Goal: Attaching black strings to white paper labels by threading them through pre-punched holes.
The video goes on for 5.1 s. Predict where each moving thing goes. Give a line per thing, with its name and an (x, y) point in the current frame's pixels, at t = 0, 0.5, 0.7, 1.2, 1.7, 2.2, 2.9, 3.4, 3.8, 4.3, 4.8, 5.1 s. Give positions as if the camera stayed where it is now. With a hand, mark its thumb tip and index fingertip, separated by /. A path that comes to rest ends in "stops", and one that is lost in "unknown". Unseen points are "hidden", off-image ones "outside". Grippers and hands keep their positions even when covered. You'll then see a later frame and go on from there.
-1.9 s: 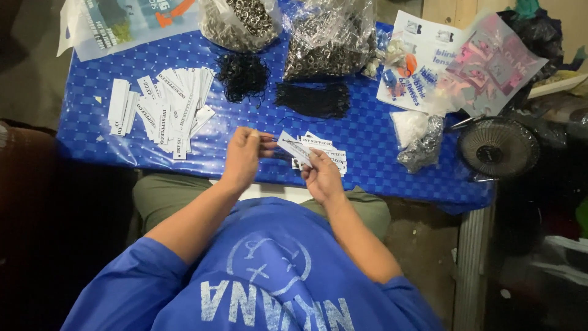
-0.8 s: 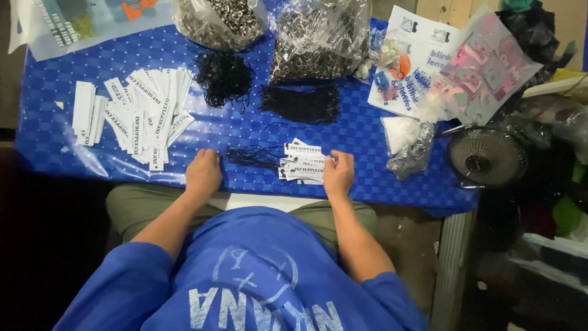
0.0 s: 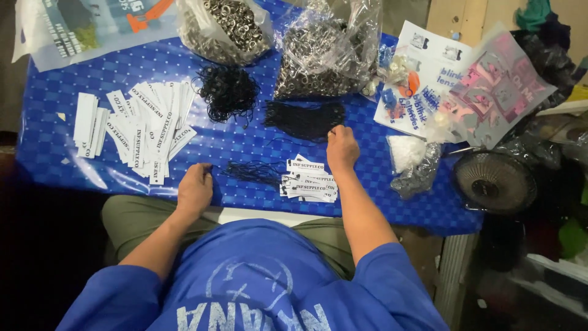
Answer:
white paper label: hidden hidden hidden hidden hidden hidden hidden (159, 126) (206, 147) (284, 205) (286, 201) (286, 206)
black string: hidden (305, 155) (302, 170) (296, 191) (295, 203) (288, 212) (324, 205) (314, 206) (302, 206) (285, 205) (287, 200) (288, 201)
left hand: (207, 176)/(209, 168) (285, 179)/(284, 144) (289, 173)/(287, 168) (264, 190)/(265, 188) (260, 204)/(255, 206) (285, 211)/(279, 217) (174, 146)/(156, 142) (152, 139)/(148, 148) (193, 164)/(198, 154) (283, 206)/(283, 194) (279, 195)/(283, 192) (286, 204)/(288, 199)
right hand: (331, 134)/(334, 134) (309, 160)/(308, 168) (319, 177)/(314, 181) (329, 195)/(327, 196) (325, 208)/(324, 209) (282, 219)/(285, 218) (327, 201)/(329, 202) (335, 197)/(335, 197) (307, 204)/(309, 206) (288, 207)/(285, 210) stops

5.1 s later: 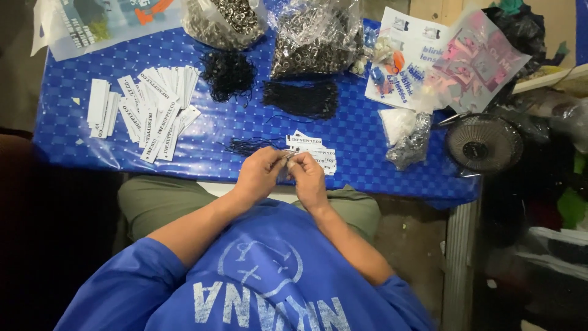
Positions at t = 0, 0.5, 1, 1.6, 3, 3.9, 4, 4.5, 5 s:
white paper label: (286, 164) (285, 166) (279, 175) (279, 174) (281, 158) (287, 167) (287, 167) (286, 171) (285, 171)

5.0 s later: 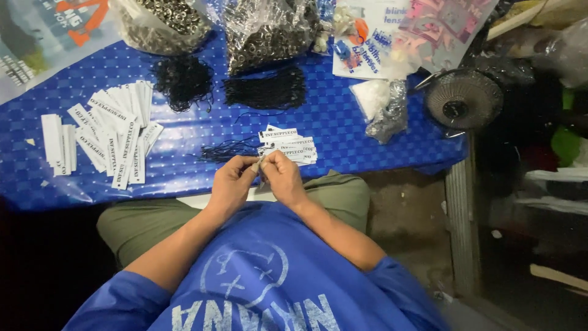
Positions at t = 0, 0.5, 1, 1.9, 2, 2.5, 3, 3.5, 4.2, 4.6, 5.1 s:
white paper label: (260, 173) (254, 163) (256, 156) (256, 179) (256, 179) (252, 178) (249, 177) (251, 181) (250, 181) (251, 180) (256, 186)
left hand: (256, 167)/(260, 160) (253, 159)/(255, 159) (252, 152)/(255, 150) (258, 155)/(261, 157) (255, 156)/(260, 161) (255, 162)/(263, 156) (250, 159)/(255, 151) (252, 162)/(259, 154) stops
right hand: (265, 164)/(262, 169) (261, 160)/(258, 159) (263, 153)/(261, 157) (264, 158)/(262, 154) (266, 157)/(263, 157) (268, 154)/(268, 151) (272, 158)/(270, 162) (269, 154)/(267, 159) (266, 159)/(264, 166) stops

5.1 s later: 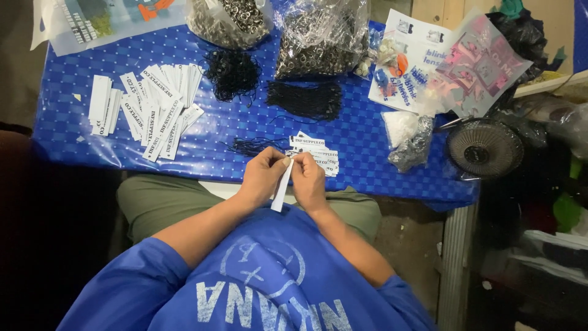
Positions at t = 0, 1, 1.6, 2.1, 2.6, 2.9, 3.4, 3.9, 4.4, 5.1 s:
white paper label: (283, 184) (287, 185) (312, 157) (310, 154) (310, 154) (310, 154) hidden hidden hidden hidden
black string: (290, 156) (263, 156) (259, 148) (256, 149) hidden hidden hidden hidden hidden hidden
black string: hidden hidden hidden hidden hidden (334, 122) (300, 135) (296, 161) (292, 183) (317, 169)
left hand: (285, 162)/(287, 161) (232, 122)/(240, 127) (227, 140)/(223, 145) (220, 147)/(220, 148) (220, 151)/(220, 145) (218, 149)/(218, 143) (289, 144)/(286, 141) (266, 159)/(268, 155) (293, 183)/(298, 164) (175, 123)/(159, 121)
right hand: (294, 161)/(292, 165) (293, 186)/(293, 173) (327, 155)/(327, 150) (327, 138)/(327, 135) (329, 131)/(331, 131) (327, 134)/(331, 135) (311, 138)/(314, 135) (321, 173)/(320, 170) (288, 192)/(284, 190) (328, 172)/(328, 170)

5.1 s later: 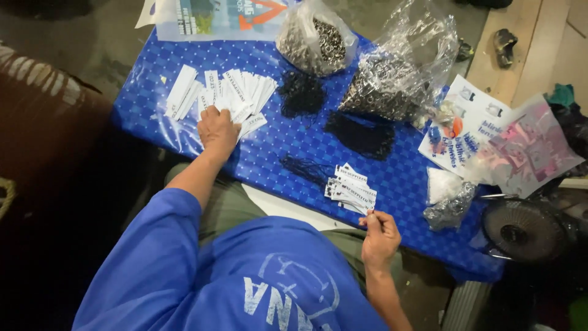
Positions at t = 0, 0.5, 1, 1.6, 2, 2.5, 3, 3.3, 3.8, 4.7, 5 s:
white paper label: (230, 118) (274, 140) (335, 184) (336, 198) (332, 206) (329, 217) (327, 222) (338, 204) (361, 182) (351, 192) (354, 190)
black string: (360, 210) (336, 198) (342, 190) (349, 185) (343, 191) (339, 193) (334, 194) (330, 186) (318, 172) (308, 174) (301, 170)
left hand: (237, 127)/(225, 123) (266, 136)/(264, 132) (329, 187)/(332, 166) (336, 187)/(343, 178) (339, 195)/(347, 185) (337, 195)/(338, 197) (331, 191)/(331, 197) (311, 170)/(313, 175) (294, 171)/(294, 177) (289, 158)/(282, 161) (273, 158)/(277, 151)
right hand: (370, 215)/(371, 213) (341, 198)/(342, 198) (343, 188)/(343, 191) (347, 190)/(346, 194) (344, 191)/(344, 198) (342, 199)/(342, 203) (335, 200)/(335, 196) (354, 199)/(356, 199) (364, 199)/(364, 194) (342, 195)/(342, 186) (379, 170)/(385, 162)

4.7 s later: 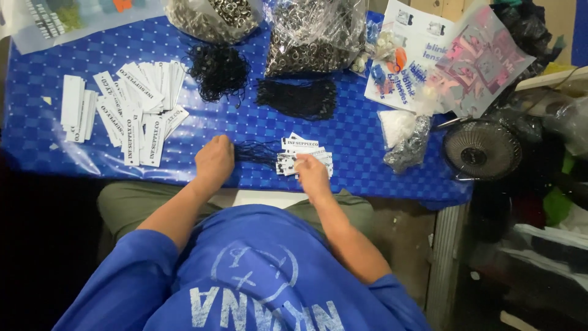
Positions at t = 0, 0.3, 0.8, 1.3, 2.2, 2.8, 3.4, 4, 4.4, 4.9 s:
black string: hidden hidden (331, 119) (305, 141) (310, 166) (294, 170) (295, 174) (299, 163) (287, 169) (278, 173)
white paper label: hidden hidden hidden hidden hidden hidden hidden (134, 121) (218, 121) (197, 137)
white paper label: hidden hidden hidden hidden hidden hidden hidden (130, 129) (215, 146) (198, 165)
left hand: (230, 144)/(223, 149) (211, 149)/(214, 140) (224, 151)/(224, 139) (287, 140)/(283, 139) (299, 181)/(299, 176) (268, 175)/(272, 166) (174, 141)/(162, 142) (132, 140)/(124, 140) (208, 149)/(202, 137) (187, 139)/(186, 135)
right hand: (297, 166)/(295, 156) (330, 129)/(335, 118) (334, 122)/(336, 125) (324, 143)/(324, 146) (324, 163)/(324, 165) (311, 183)/(312, 171) (299, 175)/(296, 176) (305, 165)/(302, 166) (293, 170)/(289, 170) (283, 175)/(281, 178)

